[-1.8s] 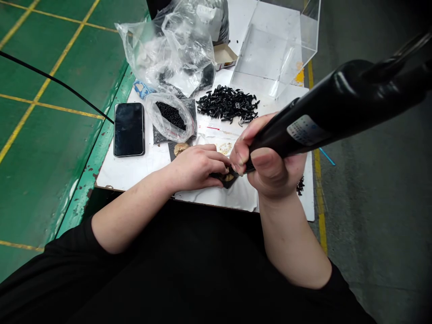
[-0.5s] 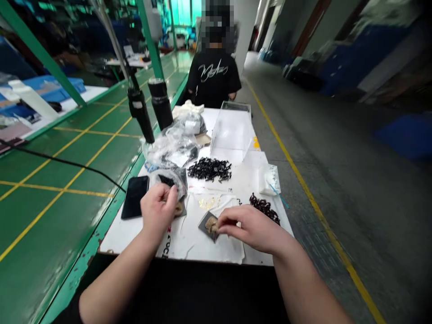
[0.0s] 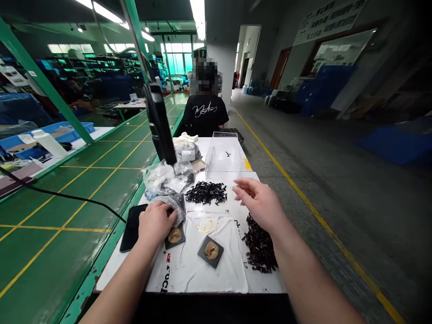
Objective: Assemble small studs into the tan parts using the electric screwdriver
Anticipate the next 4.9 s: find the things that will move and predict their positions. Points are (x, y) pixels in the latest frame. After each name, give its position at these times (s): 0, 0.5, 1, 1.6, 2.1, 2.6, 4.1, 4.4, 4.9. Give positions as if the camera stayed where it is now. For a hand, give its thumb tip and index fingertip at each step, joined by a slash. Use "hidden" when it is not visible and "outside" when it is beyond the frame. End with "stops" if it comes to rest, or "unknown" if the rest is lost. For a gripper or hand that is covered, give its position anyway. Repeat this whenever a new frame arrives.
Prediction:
small dark red plastic part: hidden hidden hidden hidden hidden (239, 239) hidden (212, 249) (212, 249)
left hand: (175, 210)/(172, 213) (175, 210)/(175, 214) (177, 210)/(178, 211) (176, 208)/(176, 211) (175, 205)/(175, 208) (174, 205)/(175, 207) (211, 253)/(208, 256) (209, 244)/(209, 244) (206, 237)/(206, 236)
right hand: (233, 187)/(233, 182) (252, 244)/(247, 241) (248, 240)/(246, 238) (249, 240)/(248, 238) (245, 239)/(243, 235) (246, 238)/(242, 238) (268, 239)/(268, 237) (286, 223)/(290, 212) (285, 217)/(287, 208)

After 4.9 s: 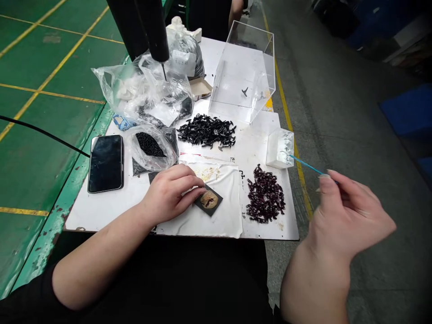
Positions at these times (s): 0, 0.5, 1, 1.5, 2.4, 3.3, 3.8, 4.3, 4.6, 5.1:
thin blue applicator brush: (311, 167) (284, 202) (252, 202) (251, 201) (319, 176) (297, 173) stops
small black plastic part: hidden hidden hidden hidden hidden hidden (223, 148) (223, 177) (218, 190) (212, 199)
left hand: (204, 189)/(205, 188) (208, 202)/(204, 204) (209, 208)/(206, 207) (209, 210)/(205, 210) (210, 210)/(209, 209) (209, 203)/(203, 205) (205, 191)/(200, 191) (204, 189)/(200, 189) (205, 189)/(200, 189) (209, 203)/(208, 199)
right hand: (324, 180)/(336, 169) (306, 201)/(315, 200) (271, 201)/(277, 197) (268, 199)/(273, 196) (334, 188)/(347, 185) (273, 185)/(275, 173) (228, 148)/(226, 150) (232, 179)/(228, 177) (225, 192)/(221, 190) (217, 199)/(213, 200)

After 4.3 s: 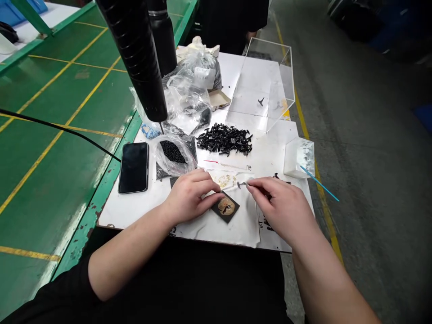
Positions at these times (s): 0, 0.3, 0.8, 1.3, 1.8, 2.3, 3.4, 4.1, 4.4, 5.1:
small black plastic part: (242, 184) (237, 197) (230, 206) (230, 205) (232, 206) (231, 206) (229, 207) stops
left hand: (225, 195)/(219, 195) (225, 196)/(219, 195) (228, 210)/(227, 206) (228, 210)/(225, 207) (228, 211)/(222, 210) (227, 210)/(222, 209) (228, 212)/(220, 210) (228, 213)/(220, 210) (228, 211)/(219, 210) (228, 207)/(224, 202)
right hand: (251, 187)/(246, 185) (244, 200)/(240, 197) (235, 206)/(232, 207) (235, 204)/(234, 208) (237, 206)/(233, 207) (238, 186)/(236, 190) (237, 206)/(231, 207) (235, 211)/(227, 209) (236, 212)/(228, 209) (236, 135)/(246, 103)

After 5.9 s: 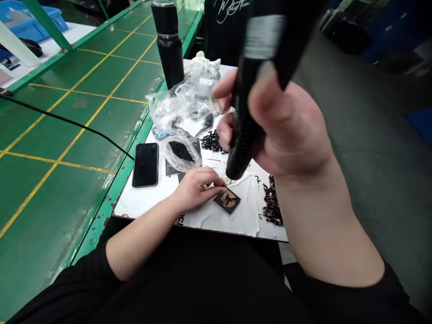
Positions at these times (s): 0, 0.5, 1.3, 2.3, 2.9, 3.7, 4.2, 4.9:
black electric screwdriver: (263, 72) (324, 141) (310, 159) (291, 165) (289, 168) (292, 165) (294, 161) (257, 94)
left hand: (229, 190)/(226, 189) (230, 194)/(230, 192) (233, 210)/(232, 199) (228, 213)/(230, 203) (228, 212)/(229, 203) stops

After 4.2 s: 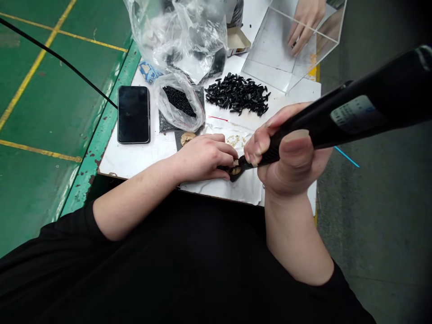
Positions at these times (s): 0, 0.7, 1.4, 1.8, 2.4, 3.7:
black electric screwdriver: (341, 115) outside stops
small dark red plastic part: hidden hidden (221, 168) (227, 159) (287, 29) (287, 29)
small black plastic part: hidden hidden (223, 168) (230, 159) (290, 28) (290, 28)
left hand: (233, 179)/(231, 170) (236, 179)/(235, 168) (241, 178)/(236, 159) (233, 155)/(232, 136) (187, 105)/(183, 114) (223, 134)/(230, 133)
right hand: (285, 136)/(270, 126) (247, 161)/(244, 157) (241, 165)/(242, 170) (262, 148)/(258, 154) (305, 123)/(292, 124) (279, 152)/(275, 156)

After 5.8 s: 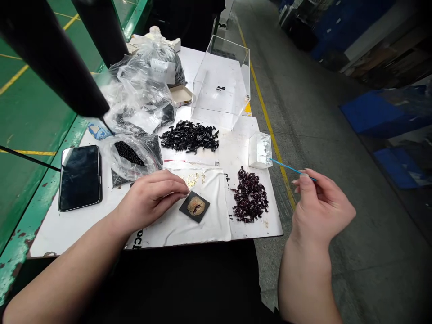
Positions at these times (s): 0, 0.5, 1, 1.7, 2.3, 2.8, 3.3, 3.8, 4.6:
thin blue applicator brush: (292, 169) (286, 171) (291, 173) (296, 189) (240, 205) (239, 204) (266, 183) (290, 164) (279, 165)
left hand: (183, 192)/(188, 195) (184, 193)/(185, 195) (184, 193)/(185, 193) (184, 193)/(185, 195) (180, 192)/(188, 191) (178, 193)/(188, 192) (179, 193)/(188, 192) (178, 186)/(186, 184) (178, 184)/(182, 185)
right hand: (303, 175)/(307, 171) (295, 178)/(295, 171) (301, 182)/(303, 173) (311, 195)/(317, 196) (249, 206)/(252, 200) (246, 205)/(248, 199) unknown

